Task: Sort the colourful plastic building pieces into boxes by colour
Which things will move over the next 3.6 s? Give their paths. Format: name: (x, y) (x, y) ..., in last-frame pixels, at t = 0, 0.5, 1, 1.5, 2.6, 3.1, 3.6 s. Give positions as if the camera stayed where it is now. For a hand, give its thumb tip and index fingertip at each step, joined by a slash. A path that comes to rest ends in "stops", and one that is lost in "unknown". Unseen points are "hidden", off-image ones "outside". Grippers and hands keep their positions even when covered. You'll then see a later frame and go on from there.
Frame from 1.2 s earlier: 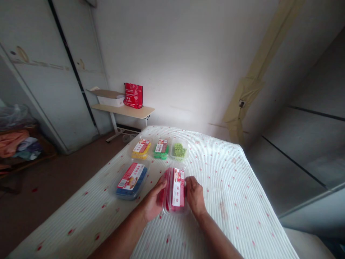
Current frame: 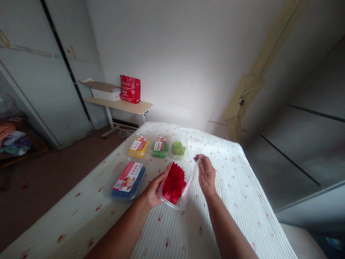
clear plastic box for red pieces: (175, 184) (174, 181) (176, 178) (178, 176) (166, 189) (163, 203) (161, 203)
clear lid with red and white label: (191, 181) (225, 207) (237, 211) (223, 189) (216, 167) (217, 168) (223, 163)
bunch of red building pieces: (174, 183) (175, 181) (183, 188) (193, 196) stops
left hand: (170, 173)/(178, 174) (180, 174)/(180, 165) unknown
right hand: (200, 162)/(197, 159) (229, 186)/(229, 188) (234, 192)/(231, 193) (231, 187)/(231, 188) (226, 176)/(221, 170) (225, 177)/(221, 168) (231, 169)/(231, 163)

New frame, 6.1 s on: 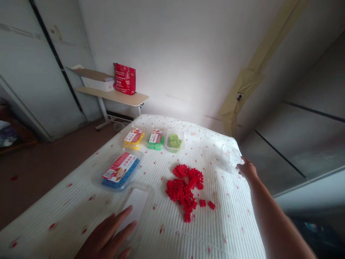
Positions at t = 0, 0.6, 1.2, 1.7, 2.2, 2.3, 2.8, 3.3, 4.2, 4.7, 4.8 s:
clear lid with red and white label: (135, 207) (124, 217) (87, 199) (97, 186) stops
clear plastic box for blue pieces: (121, 171) (117, 173) (132, 176) (154, 184) (150, 190) (156, 189) (161, 188) (161, 188) (161, 185) (185, 179) (188, 179)
clear lid with red and white label: (120, 167) (118, 167) (133, 172) (156, 178) (153, 185) (158, 184) (164, 184) (164, 184) (183, 169) (216, 166) (214, 166)
bunch of blue building discs: (120, 176) (113, 180) (130, 183) (151, 192) (145, 194) (151, 192) (158, 191) (157, 191) (159, 186) (183, 188) (184, 190)
left hand: (125, 245)/(133, 218) outside/(131, 231) (81, 238)/(93, 207) (139, 173)/(147, 173) unknown
right hand: (238, 166)/(242, 158) (122, 178)/(109, 175) (139, 186)/(131, 181) (163, 200)/(152, 194) (174, 192)/(163, 185) (181, 176)/(175, 169) (182, 168)/(182, 173) (182, 168)/(181, 172) (204, 161)/(204, 164) (225, 174)/(227, 177) (225, 173)/(226, 176)

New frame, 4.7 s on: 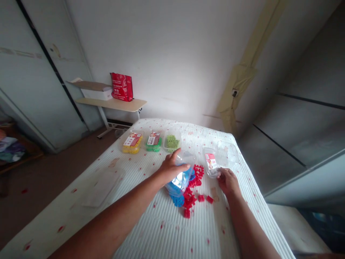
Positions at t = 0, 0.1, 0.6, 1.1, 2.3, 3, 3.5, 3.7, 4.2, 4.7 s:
clear plastic box for blue pieces: (181, 176) (184, 176) (157, 166) (129, 177) (48, 177) (195, 134) (204, 145) (201, 147) stops
clear lid with red and white label: (212, 163) (210, 163) (207, 163) (198, 155) (104, 186) stops
bunch of blue building discs: (180, 185) (181, 187) (172, 184) stops
clear plastic box for lime pieces: (172, 142) (172, 142) (172, 142) (172, 142) (172, 142) (172, 142) (172, 143) (172, 143) (175, 144) (171, 180)
plain clear plastic lid: (172, 140) (172, 140) (172, 140) (172, 140) (172, 140) (172, 140) (172, 140) (171, 140) (175, 141) (171, 177)
bunch of lime green building pieces: (172, 142) (172, 142) (172, 142) (172, 142) (172, 142) (172, 142) (172, 142) (172, 143) (175, 145) (172, 181)
left hand: (188, 166)/(180, 150) (192, 168)/(184, 149) (150, 155)/(152, 147) (113, 167)/(137, 156) (17, 183)/(57, 167) (151, 152)/(152, 144) (168, 154)/(169, 147) (168, 154)/(170, 149) (161, 152)/(160, 144) (158, 168)/(172, 165)
right hand: (220, 169)/(223, 172) (220, 169)/(222, 172) (217, 168)/(219, 166) (213, 158)/(215, 158) (95, 220)/(100, 219) (208, 145)/(209, 137) (213, 145)/(212, 145) (192, 143)/(194, 143) (183, 147)/(182, 151) (184, 161)/(183, 159)

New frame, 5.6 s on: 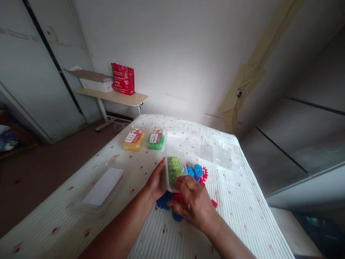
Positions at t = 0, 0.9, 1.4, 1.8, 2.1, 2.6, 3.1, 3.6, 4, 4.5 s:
clear plastic box for lime pieces: (175, 171) (171, 174) (173, 173) (174, 174) (174, 174) (174, 177) (180, 172) (180, 168) (169, 161) (164, 189)
plain clear plastic lid: (177, 168) (176, 170) (184, 172) (187, 171) (187, 172) (206, 173) (214, 173) (217, 178) (210, 158) (176, 183)
bunch of lime green building pieces: (174, 170) (171, 174) (174, 173) (175, 175) (175, 175) (174, 179) (186, 187) (182, 191) stops
left hand: (166, 159)/(178, 162) (168, 160)/(174, 161) (171, 161)/(172, 159) (171, 163)/(171, 159) (171, 163)/(169, 157) (181, 165)/(178, 154) (184, 159)/(178, 151) (182, 164)/(176, 143) (154, 150)/(162, 149) (151, 174)/(158, 171)
right hand: (175, 194)/(175, 187) (179, 191)/(179, 196) (193, 187)/(193, 190) (189, 183)/(185, 173) (195, 185)/(189, 171) (211, 186)/(205, 178) (214, 182)/(210, 178) (217, 184)/(214, 176) (209, 176)/(207, 166) (181, 195)/(178, 179)

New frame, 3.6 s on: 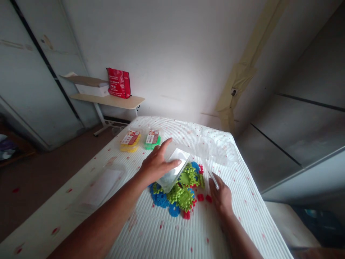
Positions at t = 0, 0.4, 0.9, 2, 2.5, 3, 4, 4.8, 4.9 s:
clear plastic box for lime pieces: (174, 165) (163, 159) (159, 186) (182, 141) (185, 141) stops
plain clear plastic lid: (210, 173) (201, 155) (164, 180) (236, 160) (225, 157) (103, 182) (93, 184) (87, 191) (87, 191)
labelled clear box of green pieces: (153, 139) (153, 139) (153, 139) (153, 139) (153, 139) (153, 139) (151, 140) (168, 167) (169, 167)
left hand: (175, 161)/(169, 141) (148, 149)/(157, 148) (146, 173)/(154, 169) (180, 141)/(178, 138) (181, 138)/(178, 135) (102, 165)/(108, 157) (95, 169)/(100, 164) (152, 158)/(159, 149) (156, 164)/(157, 146)
right hand: (211, 180)/(209, 173) (202, 171)/(200, 162) (174, 191)/(171, 176) (229, 171)/(223, 165) (221, 170)/(215, 168) (122, 205)/(128, 186) (143, 145)/(144, 137) (189, 183)/(182, 180) (192, 179)/(185, 177)

